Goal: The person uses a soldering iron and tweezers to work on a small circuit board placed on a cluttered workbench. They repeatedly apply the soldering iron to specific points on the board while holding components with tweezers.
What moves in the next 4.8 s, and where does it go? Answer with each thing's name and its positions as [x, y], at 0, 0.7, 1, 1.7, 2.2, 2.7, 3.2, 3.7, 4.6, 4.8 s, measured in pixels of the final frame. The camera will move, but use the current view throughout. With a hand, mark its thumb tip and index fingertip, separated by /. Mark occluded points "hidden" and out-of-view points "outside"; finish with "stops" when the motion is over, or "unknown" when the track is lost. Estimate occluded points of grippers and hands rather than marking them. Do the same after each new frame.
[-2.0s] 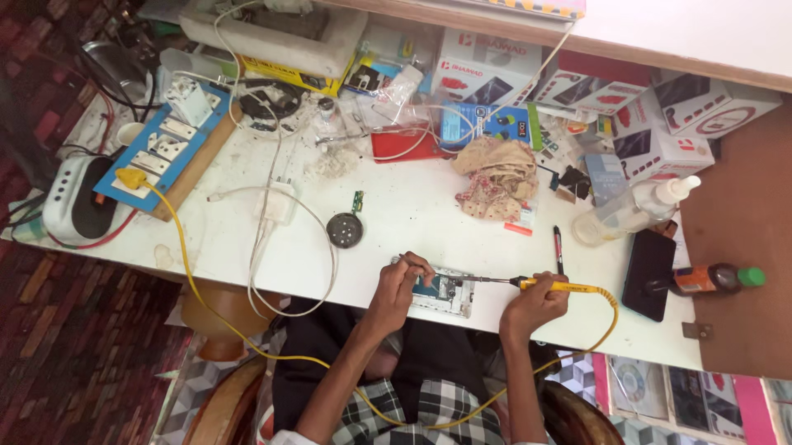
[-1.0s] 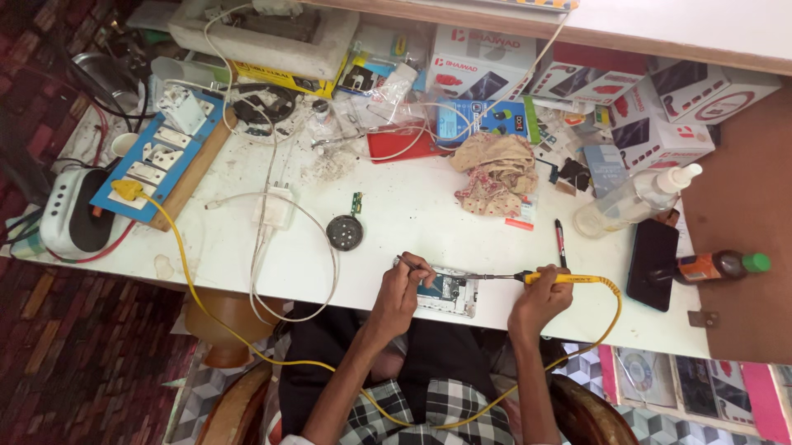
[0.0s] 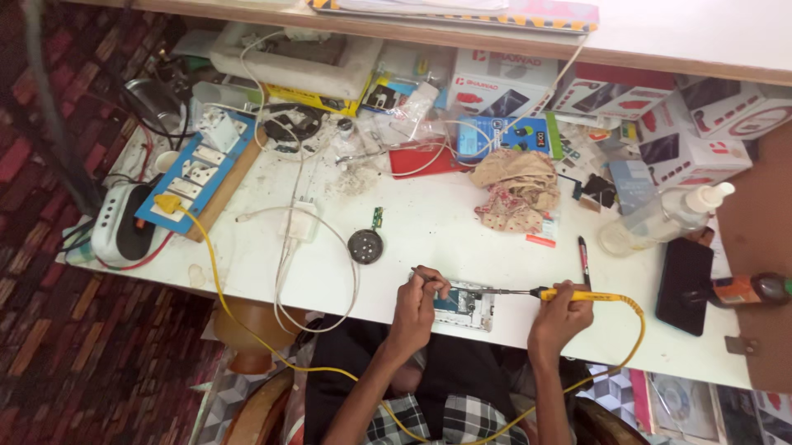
yellow soldering iron: [548, 294] [569, 303] [562, 298] [555, 295] [555, 294] [553, 292] [556, 290] [556, 291] [553, 296] [552, 297]
metal tweezers: [424, 277] [420, 255] [424, 259] [430, 268] [432, 274] [429, 269] [433, 268] [430, 270] stops
opened phone with circuit board: [455, 303] [452, 284] stops
left hand: [434, 279]/[440, 283] [432, 258]/[439, 265] [436, 262]/[443, 269] [441, 273]/[444, 278] [436, 272]/[447, 282] [435, 268]/[444, 281] [441, 269]/[450, 280] [439, 270]/[447, 281] stops
right hand: [568, 282]/[556, 292] [596, 294]/[579, 301] [586, 288]/[572, 295] [575, 281]/[565, 291] [575, 280]/[564, 288] [572, 278]/[561, 288] [577, 277]/[564, 286] [576, 277]/[563, 286] [568, 281]/[562, 290] [568, 285]/[562, 295]

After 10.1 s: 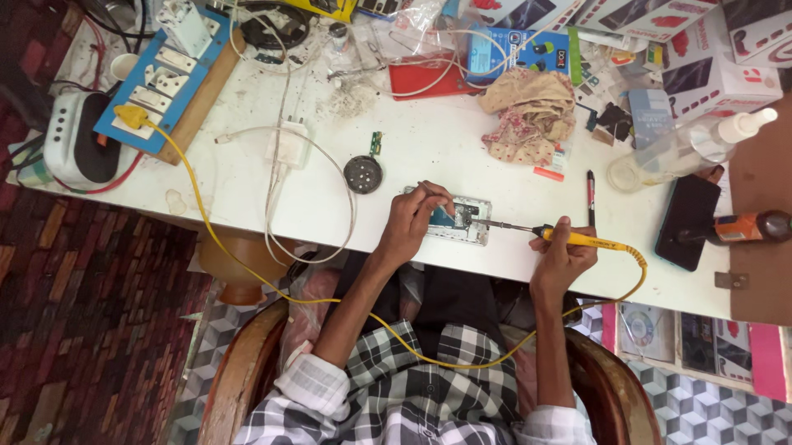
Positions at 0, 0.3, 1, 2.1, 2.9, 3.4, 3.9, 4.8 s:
yellow soldering iron: [551, 234] [550, 234] [550, 234] [555, 234] [555, 256] [542, 267] [536, 266] [506, 294]
right hand: [565, 218]/[561, 234] [565, 218]/[561, 234] [565, 218]/[561, 235] [570, 219]/[567, 233] [577, 247]/[556, 263] [560, 260]/[547, 273] [553, 262]/[541, 275] [521, 289]/[502, 307]

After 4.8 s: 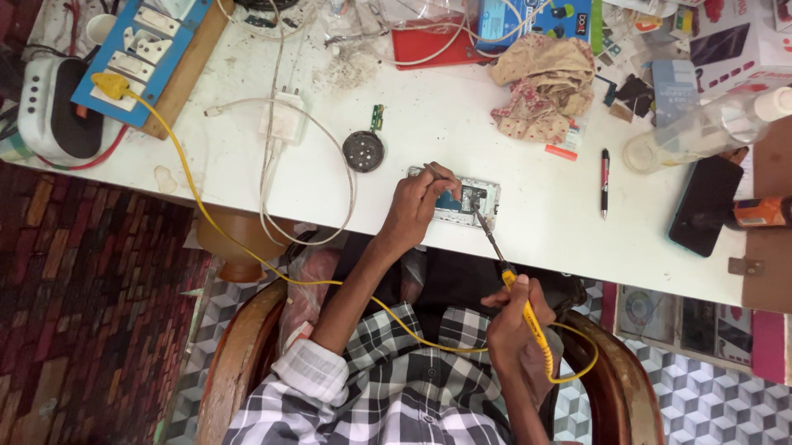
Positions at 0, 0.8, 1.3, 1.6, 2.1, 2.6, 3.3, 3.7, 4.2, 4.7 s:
yellow soldering iron: [510, 278] [497, 276] [494, 272] [488, 285] [491, 284] [501, 270] [490, 295] [532, 289] [620, 213] [569, 207]
right hand: [526, 273]/[505, 291] [506, 274]/[489, 300] [500, 269]/[496, 295] [490, 289]/[496, 317] [495, 285]/[492, 317] [510, 275]/[492, 296] [492, 293]/[497, 320] [538, 290]/[545, 290] [645, 213]/[628, 212] [582, 198]/[575, 209]

